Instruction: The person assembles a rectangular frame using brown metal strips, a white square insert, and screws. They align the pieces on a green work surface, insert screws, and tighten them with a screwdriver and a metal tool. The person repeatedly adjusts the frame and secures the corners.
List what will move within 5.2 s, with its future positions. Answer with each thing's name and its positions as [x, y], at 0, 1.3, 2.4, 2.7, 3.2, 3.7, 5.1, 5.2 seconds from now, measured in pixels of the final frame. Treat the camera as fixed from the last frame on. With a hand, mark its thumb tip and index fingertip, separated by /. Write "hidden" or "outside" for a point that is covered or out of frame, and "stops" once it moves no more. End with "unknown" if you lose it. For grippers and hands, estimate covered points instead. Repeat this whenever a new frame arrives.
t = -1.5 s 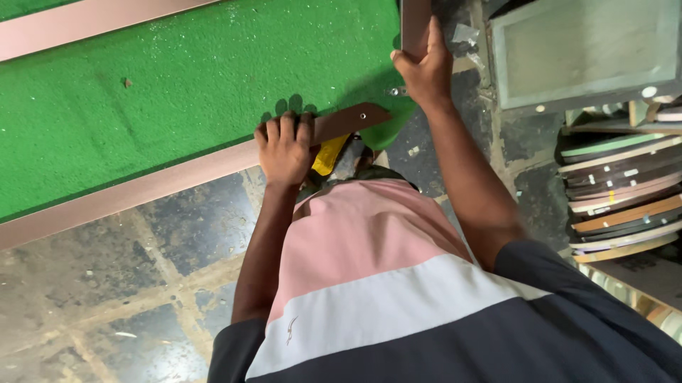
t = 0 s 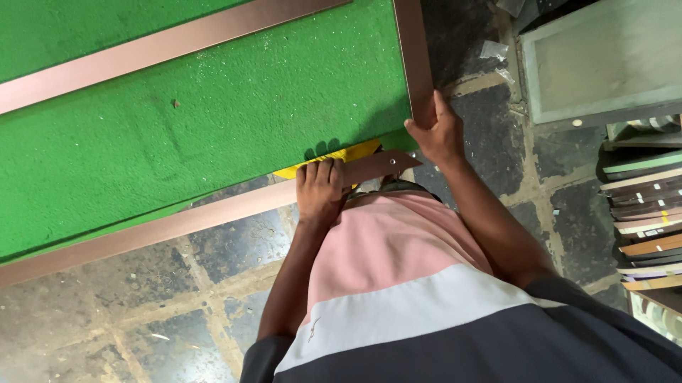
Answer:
long brown metal strip: [202, 217] [191, 220] [126, 263] [126, 263] [126, 263] [126, 263] [163, 236] [166, 236]
long brown metal strip: [170, 45] [170, 45] [71, 84] [84, 77] [102, 65] hidden hidden hidden
short brown metal strip: [413, 59] [395, 53] [363, 70] [349, 84] [337, 93] [329, 91] [309, 106] [310, 104]
left hand: [345, 182]/[338, 158] [341, 185]/[333, 158] [258, 69]/[198, 24] [239, 35]/[181, 1] [248, 38]/[196, 10] [263, 93]/[235, 73] [337, 171]/[306, 150] [337, 172]/[305, 150]
right hand: [408, 120]/[433, 89] [396, 122]/[422, 84] [330, 73]/[332, 22] [323, 83]/[323, 36] [315, 94]/[309, 49] [300, 67]/[299, 31] [298, 118]/[282, 88] [301, 119]/[286, 90]

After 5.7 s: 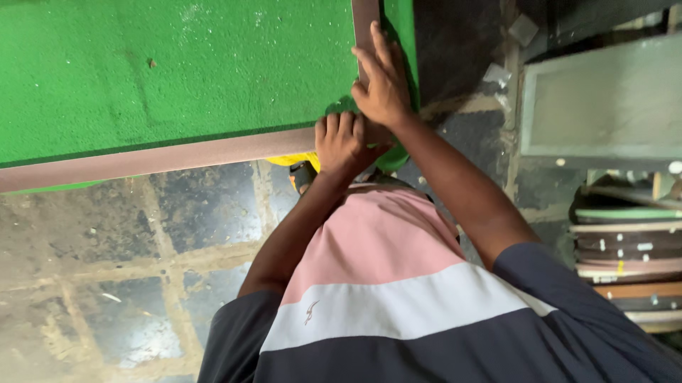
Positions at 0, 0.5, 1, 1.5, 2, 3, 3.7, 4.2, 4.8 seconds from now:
long brown metal strip: [192, 153] [162, 223] [81, 297] outside outside stops
long brown metal strip: hidden outside [128, 39] [37, 138] outside stops
short brown metal strip: [370, 48] [365, 76] [347, 69] [349, 72] [458, 23] hidden hidden hidden hidden
blue screwdriver: outside outside outside outside outside [146, 206] outside outside outside
yellow screwdriver: hidden hidden hidden hidden hidden hidden outside [20, 44] [11, 120]
left hand: [388, 143]/[360, 114] [395, 179]/[355, 156] [388, 170]/[344, 153] [378, 193]/[330, 165] [355, 282]/[363, 284] [344, 307]/[349, 309] [273, 318]/[279, 317] [149, 367]/[160, 364] [133, 356]/[139, 355]
right hand: [361, 80]/[358, 45] [337, 45]/outside outside outside outside [218, 119]/[211, 74] [81, 103]/[82, 57] unknown

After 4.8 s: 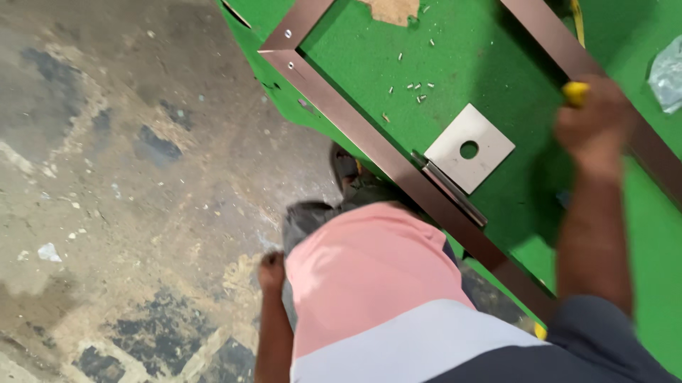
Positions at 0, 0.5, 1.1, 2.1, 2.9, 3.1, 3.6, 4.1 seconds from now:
long brown metal strip: [410, 179] [410, 179] [410, 179] [410, 179] [417, 281] [413, 274] [416, 280] [421, 293]
long brown metal strip: [570, 59] [570, 59] [570, 59] [570, 59] [555, 175] [547, 166] [546, 167] [503, 153]
short brown metal strip: [300, 21] [300, 21] [300, 21] [300, 21] [398, 49] [397, 48] [400, 45] [389, 35]
white square with hole: [470, 149] [479, 220] [466, 138] [472, 56] [468, 47] [462, 45] [467, 44] [451, 36]
yellow screwdriver: [578, 93] [559, 196] stops
left hand: [283, 248]/[278, 250] [247, 128]/[247, 126] [383, 97]/[406, 43] [417, 47]/[438, 0] [477, 22]/outside [476, 18]/outside [476, 18]/outside [469, 19]/outside
right hand: [578, 111]/[585, 92] [444, 208]/[490, 206] [431, 126]/[463, 132] [441, 60]/[461, 54] [434, 56]/[451, 49] [433, 57]/[464, 56] [439, 57]/[469, 56] [411, 114]/[431, 110]

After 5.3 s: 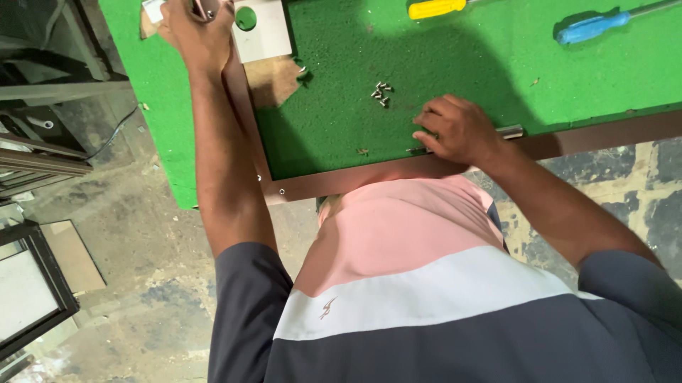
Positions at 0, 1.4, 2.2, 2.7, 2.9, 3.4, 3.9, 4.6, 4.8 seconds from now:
long brown metal strip: [533, 147] [505, 160] [353, 136] [308, 98] [308, 99] [309, 91] [297, 90] [279, 72] [276, 67]
long brown metal strip: outside outside outside [353, 35] [357, 40] [348, 39] [333, 35] [308, 24] [302, 20]
short brown metal strip: [241, 98] [241, 98] [241, 98] [217, 101] [218, 102] [220, 99] [219, 98] [214, 86] [211, 83]
left hand: [231, 7]/outside [219, 31]/outside [214, 22]/outside [212, 25]/outside [216, 26]/[173, 4] [223, 28]/[182, 8] [229, 34]/[193, 12] [230, 28]/[190, 7] [230, 28]/[191, 5]
right hand: [417, 135]/[419, 123] [411, 187]/[427, 150] [322, 50]/[329, 14] [259, 18]/outside [265, 22]/outside [277, 27]/outside [285, 30]/outside [285, 34]/outside [287, 33]/outside

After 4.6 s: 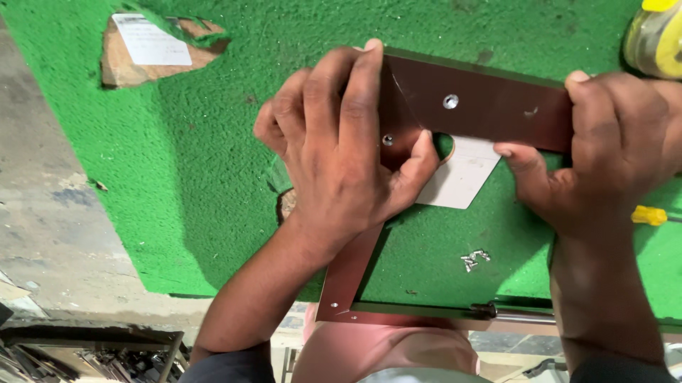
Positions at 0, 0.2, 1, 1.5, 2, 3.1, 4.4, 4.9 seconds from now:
long brown metal strip: [506, 327] [510, 327] [489, 304] stops
yellow screwdriver: [654, 216] [654, 216] [627, 206] [645, 208] stops
left hand: [425, 128]/[366, 45] [427, 133]/[373, 49] [419, 133]/[372, 54] [422, 128]/[386, 54] [424, 131]/[374, 58] [430, 128]/[391, 88] [420, 129]/[374, 56] [414, 127]/[371, 53]
right hand: [496, 148]/[575, 82] [500, 146]/[578, 87] [517, 181]/[597, 114] [524, 217]/[591, 165] [531, 206]/[596, 159] [505, 134]/[517, 91] [456, 272]/[462, 254] [472, 264]/[478, 260]

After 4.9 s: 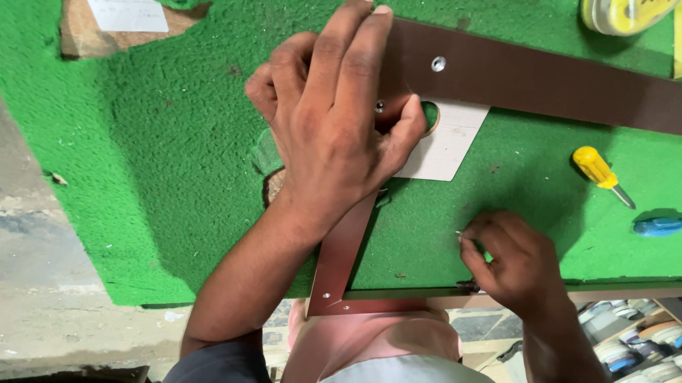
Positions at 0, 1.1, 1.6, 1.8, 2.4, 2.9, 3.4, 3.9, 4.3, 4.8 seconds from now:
blue screwdriver: [661, 226] [661, 226] [661, 226] [661, 226] [661, 226] [650, 204] [655, 200] hidden hidden hidden
silver cylindrical metal tool: [469, 288] [469, 288] [469, 288] [469, 288] [469, 288] [469, 288] [497, 259] [594, 236] [638, 195] [623, 139]
small silver screw: [459, 233] [483, 118] [430, 66] [434, 65] [454, 74] stops
left hand: [412, 95]/[375, 15] [406, 98]/[367, 20] [409, 97]/[369, 24] [413, 97]/[368, 27] [416, 104]/[374, 32] [405, 107]/[343, 30] [424, 106]/[397, 35] [439, 112]/[404, 27] [435, 105]/[403, 26] [429, 94]/[395, 7]
right hand: [466, 244]/[472, 239] [488, 123]/[493, 128] [439, 77]/[437, 73] [444, 86]/[443, 75] [643, 219]/[671, 192] [621, 238]/[655, 215] [542, 249]/[560, 245] [596, 249]/[595, 245] [653, 236]/outside [666, 196]/outside

